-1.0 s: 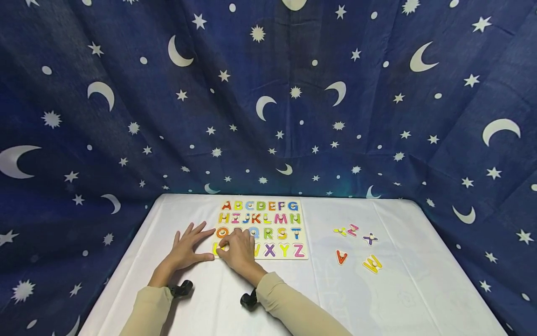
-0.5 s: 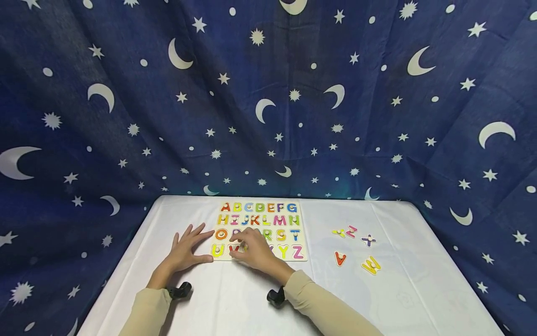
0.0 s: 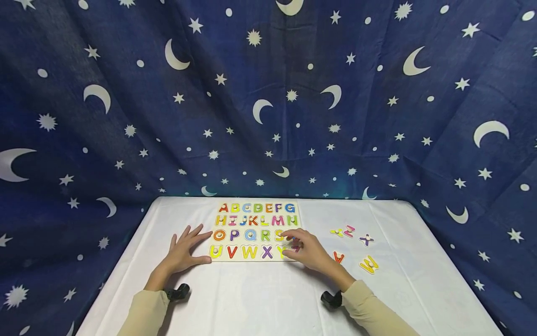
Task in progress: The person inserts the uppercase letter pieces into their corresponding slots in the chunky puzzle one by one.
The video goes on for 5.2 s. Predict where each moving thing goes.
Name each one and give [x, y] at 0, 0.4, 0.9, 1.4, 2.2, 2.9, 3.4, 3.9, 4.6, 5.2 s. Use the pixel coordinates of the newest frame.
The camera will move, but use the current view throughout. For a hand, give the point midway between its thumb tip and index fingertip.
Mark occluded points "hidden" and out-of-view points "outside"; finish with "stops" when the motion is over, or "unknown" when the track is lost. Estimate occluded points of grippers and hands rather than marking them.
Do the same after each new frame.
red letter V piece: [339, 257] [339, 257] [340, 257] [339, 256] [319, 243] [271, 239] [242, 245] [233, 250] stops
right hand: [284, 246] [325, 250] [341, 258] [341, 259] [321, 244] [272, 240] [242, 245] [232, 252] [232, 252] [237, 247]

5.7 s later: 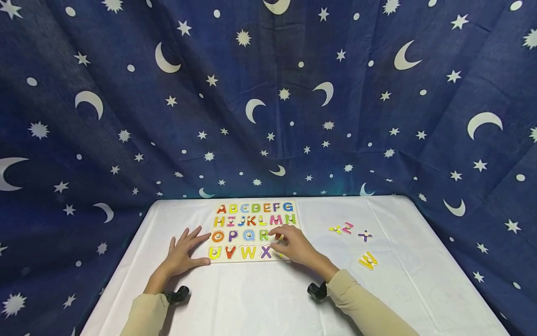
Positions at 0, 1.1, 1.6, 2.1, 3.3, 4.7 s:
yellow-orange letter W piece: [368, 260] [368, 260] [366, 261] [366, 260] [336, 248] [247, 251]
right hand: [271, 242] [365, 256] [372, 261] [371, 261] [341, 249] [248, 254]

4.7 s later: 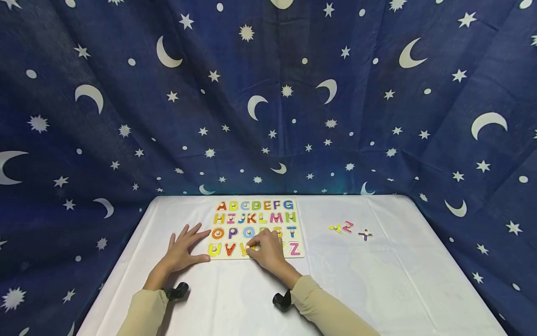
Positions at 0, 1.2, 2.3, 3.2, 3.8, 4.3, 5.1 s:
purple letter X piece: [365, 234] [365, 234] [367, 232] [371, 233] [333, 227] [290, 234] [265, 248]
right hand: [248, 251] [261, 241] [362, 230] [377, 235] [336, 226] [290, 235] [266, 250]

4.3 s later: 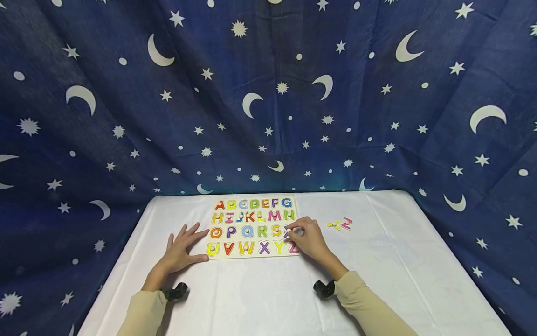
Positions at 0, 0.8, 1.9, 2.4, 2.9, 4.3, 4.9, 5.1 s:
purple letter X piece: [289, 232] [263, 247] stops
yellow letter Y piece: [335, 225] [335, 225] [334, 225] [334, 226] [325, 226] [278, 245] stops
right hand: [289, 233] [264, 249] [330, 224] [337, 226] [329, 224] [280, 249] stops

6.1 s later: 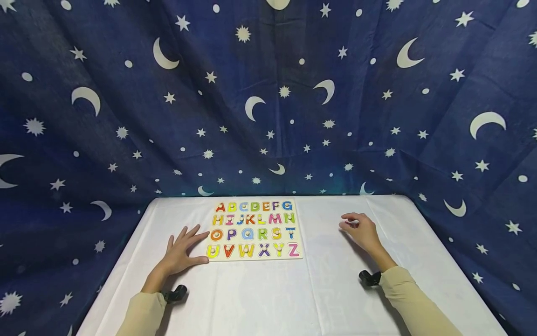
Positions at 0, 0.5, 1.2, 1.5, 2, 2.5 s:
pink letter Z piece: [347, 225] [347, 226] [336, 228] [310, 238] [293, 248] [292, 250]
right hand: [344, 222] [350, 228] [338, 228] [313, 239] [294, 249] [293, 252]

